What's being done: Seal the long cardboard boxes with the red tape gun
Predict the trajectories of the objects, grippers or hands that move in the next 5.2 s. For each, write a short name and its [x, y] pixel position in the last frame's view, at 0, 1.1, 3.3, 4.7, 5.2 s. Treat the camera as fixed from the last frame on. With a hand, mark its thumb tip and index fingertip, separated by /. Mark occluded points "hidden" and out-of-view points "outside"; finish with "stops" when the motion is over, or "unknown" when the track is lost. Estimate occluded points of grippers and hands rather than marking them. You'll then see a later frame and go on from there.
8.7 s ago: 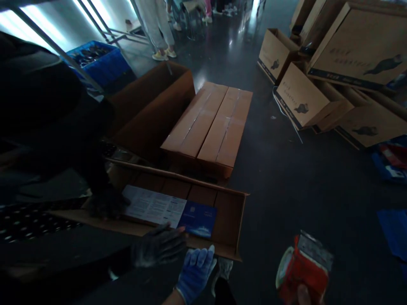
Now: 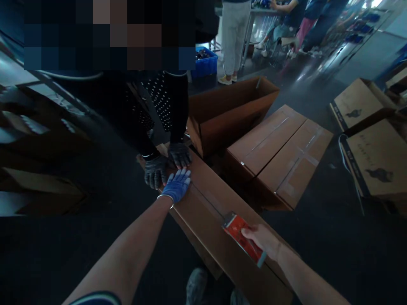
red tape gun: [244, 237] [315, 297] outside hidden hidden
long cardboard box marked 3: [216, 222] [224, 202] [241, 211] stops
left hand: [186, 180]/[188, 171] [260, 229]/[261, 215] [349, 294]/[332, 299] [283, 213]/[278, 211] [290, 227]/[284, 226]
right hand: [241, 228]/[242, 237] [318, 294]/outside outside unknown

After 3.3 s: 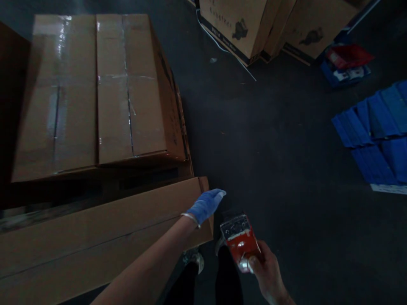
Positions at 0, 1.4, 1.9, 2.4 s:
red tape gun: [241, 243] hidden hidden [191, 288]
left hand: [223, 192]/[225, 201] [178, 171]/[178, 172] [180, 183]/[184, 182] [187, 202]/[190, 185]

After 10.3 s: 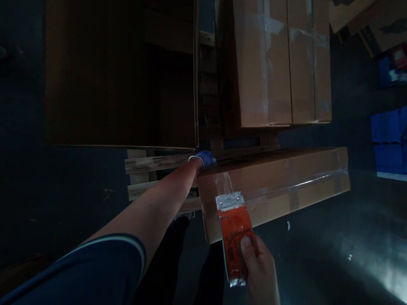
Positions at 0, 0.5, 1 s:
red tape gun: [235, 236] [245, 282] [238, 271]
left hand: [217, 161]/[212, 162] [226, 164]/[222, 166] [226, 167]/[218, 166]
right hand: [244, 242]/[238, 244] [254, 290]/[247, 292] [246, 278]/[241, 281]

